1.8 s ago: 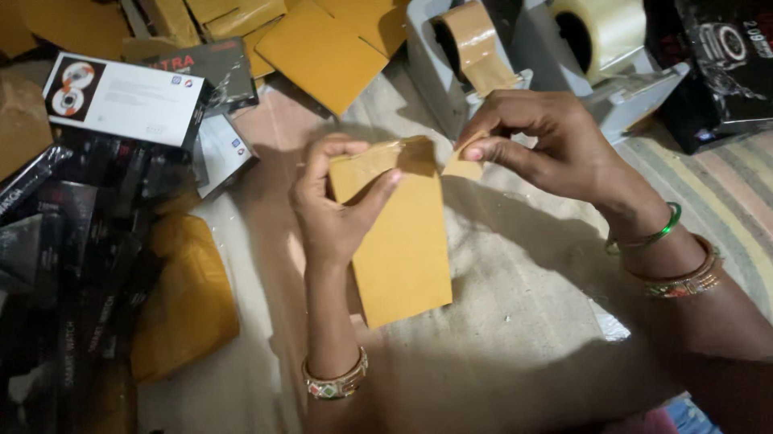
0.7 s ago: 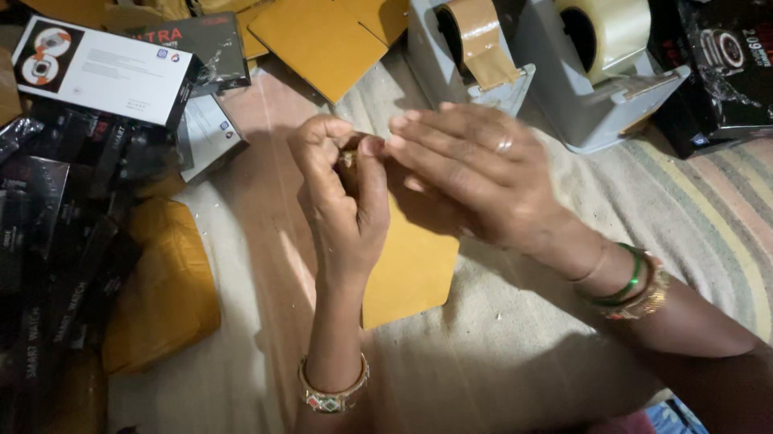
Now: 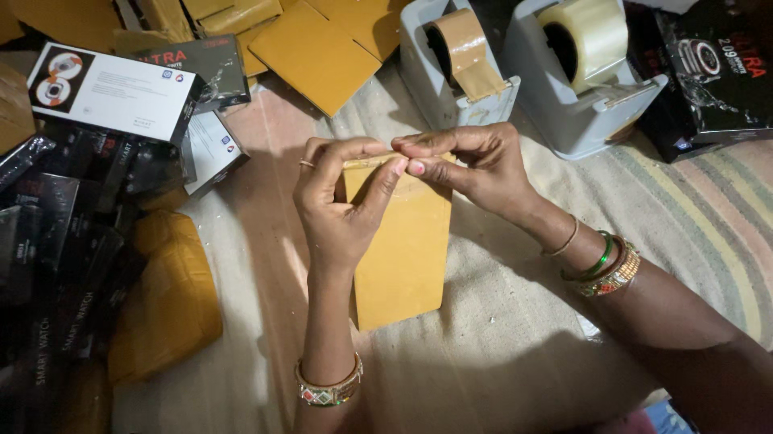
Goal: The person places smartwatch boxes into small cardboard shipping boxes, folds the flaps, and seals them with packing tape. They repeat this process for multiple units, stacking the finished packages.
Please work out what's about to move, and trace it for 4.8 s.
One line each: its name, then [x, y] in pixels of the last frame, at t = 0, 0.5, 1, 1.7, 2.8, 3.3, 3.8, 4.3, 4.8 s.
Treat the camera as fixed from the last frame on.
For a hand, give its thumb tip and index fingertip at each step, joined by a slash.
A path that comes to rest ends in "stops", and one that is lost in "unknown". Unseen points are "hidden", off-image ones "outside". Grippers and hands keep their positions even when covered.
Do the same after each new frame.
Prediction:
flat yellow cardboard shipping box: [400, 239] [399, 241] [406, 244] [443, 216] [397, 161] [389, 157] [407, 152] [401, 169] [396, 171]
piece of brown packing tape: [407, 181] [396, 182] [408, 183] [473, 154] [478, 140] [480, 121] [483, 97] hidden hidden
left hand: [397, 161]/[376, 153] [362, 151]/[362, 162] [385, 160]/[380, 164] [452, 176]/[405, 110] [339, 154]/[338, 156] [267, 166]/[301, 156] [304, 195]/[275, 143] [328, 161]/[327, 158] [334, 160]/[331, 159]
right hand: [418, 169]/[411, 149] [418, 162]/[428, 162] [422, 165]/[432, 161] [459, 132]/[464, 148] [475, 90]/[466, 83] [457, 135]/[463, 100] [505, 91]/[467, 38] [456, 126]/[447, 78] [472, 109]/[452, 89]

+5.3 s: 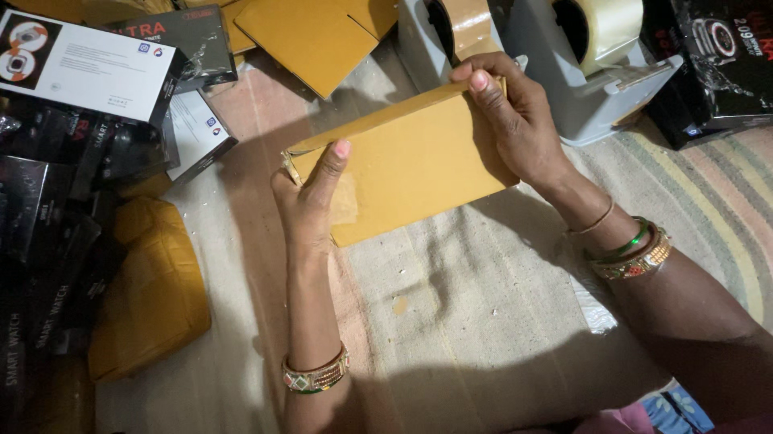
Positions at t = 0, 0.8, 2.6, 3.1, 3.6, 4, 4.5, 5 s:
flat yellow cardboard shipping box: [401, 163] [113, 47] hidden hidden hidden hidden hidden hidden
yellow cardboard box with loose flaps: hidden hidden hidden hidden [361, 110] [369, 169] [364, 170] [361, 183]
left hand: [341, 145]/[343, 145] [26, 153]/[54, 104] [325, 147]/[325, 146] [343, 151]/[345, 151] [285, 131]/[315, 128] [345, 149]/[332, 136] [370, 177]/[276, 151] [289, 187]/[277, 150]
right hand: [475, 78]/[457, 81] [493, 59]/[463, 44] outside unknown

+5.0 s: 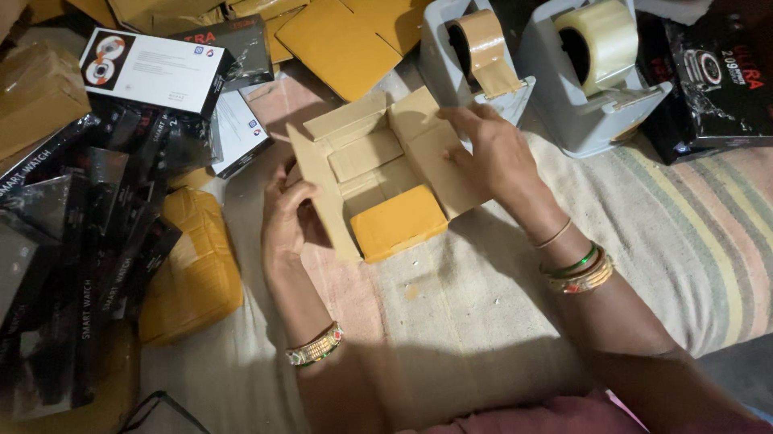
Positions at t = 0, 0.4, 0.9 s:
left hand: [316, 184]/[305, 151] [343, 170]/[315, 143] [334, 169]/[304, 142]
right hand: [448, 150]/[439, 106] [400, 202]/[393, 170] [414, 250]/[423, 243]

